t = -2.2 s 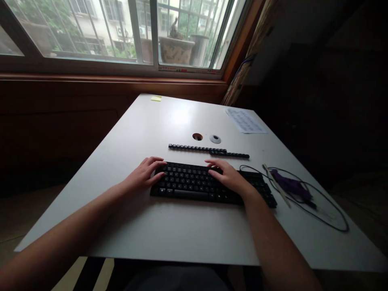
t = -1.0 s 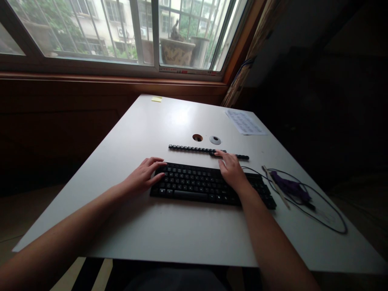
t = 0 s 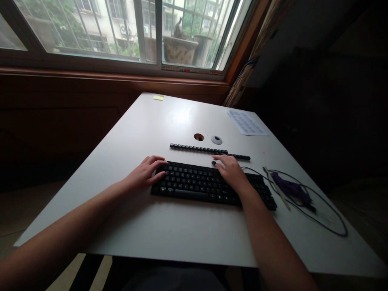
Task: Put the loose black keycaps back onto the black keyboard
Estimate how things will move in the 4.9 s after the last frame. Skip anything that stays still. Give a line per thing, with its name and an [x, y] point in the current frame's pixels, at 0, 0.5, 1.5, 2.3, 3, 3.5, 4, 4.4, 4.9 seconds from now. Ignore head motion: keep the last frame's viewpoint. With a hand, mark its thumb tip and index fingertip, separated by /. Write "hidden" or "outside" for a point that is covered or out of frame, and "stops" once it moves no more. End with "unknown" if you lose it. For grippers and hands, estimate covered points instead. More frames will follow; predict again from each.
small black keycap: [213, 163] [215, 165] [214, 173] [216, 173] hidden hidden hidden hidden hidden
right hand: [219, 164]/[212, 159] [217, 164]/[214, 164] [217, 176]/[215, 174] [218, 174]/[216, 173] [223, 167]/[219, 164] [215, 173]/[212, 167] [215, 173]/[211, 166] [217, 171]/[213, 164] [217, 171]/[212, 163]

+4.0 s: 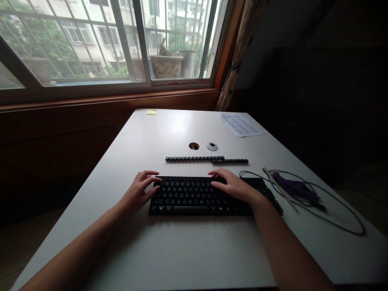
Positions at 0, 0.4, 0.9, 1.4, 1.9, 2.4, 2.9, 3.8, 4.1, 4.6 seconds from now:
right hand: [213, 183]/[209, 176] [214, 182]/[209, 173] [214, 181]/[208, 173] [213, 184]/[209, 176] [213, 184]/[208, 177] [213, 184]/[208, 177] [212, 183]/[208, 178] [217, 171]/[213, 158] [220, 171]/[213, 158] [220, 171]/[211, 162]

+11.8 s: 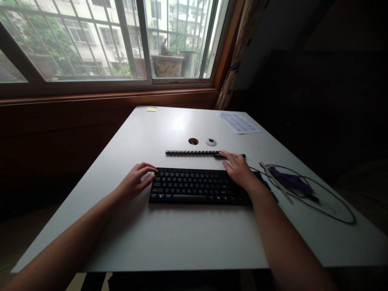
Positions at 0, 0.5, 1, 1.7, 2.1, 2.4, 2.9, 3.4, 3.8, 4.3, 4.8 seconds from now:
wide black keycap: [218, 156] [218, 158] [217, 164] [223, 166] [224, 173] [224, 174] [223, 175] hidden hidden hidden hidden
right hand: [224, 162]/[220, 152] [222, 163]/[217, 152] [221, 164]/[213, 163] [225, 166]/[221, 165] [226, 174]/[223, 174] [226, 175]/[222, 175] [224, 177]/[222, 176] [227, 170]/[221, 167] [225, 174]/[220, 169] stops

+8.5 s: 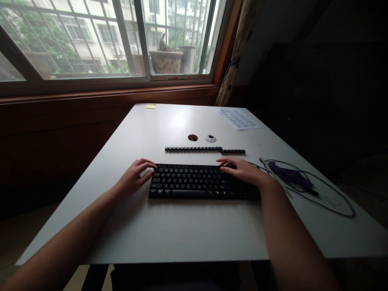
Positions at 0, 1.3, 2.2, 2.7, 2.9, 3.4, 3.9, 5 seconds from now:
left hand: [153, 172]/[157, 169] [179, 196]/[188, 182] [168, 189]/[174, 172] [163, 178]/[168, 169] [163, 178]/[169, 170] [162, 177]/[167, 169] [161, 177]/[167, 172] [160, 176]/[167, 173]
right hand: [222, 169]/[216, 163] [221, 169]/[216, 164] [226, 160]/[220, 159] [224, 162]/[222, 167] [224, 163]/[223, 169] [225, 164]/[223, 169] [224, 165]/[223, 171] [231, 158]/[224, 149]

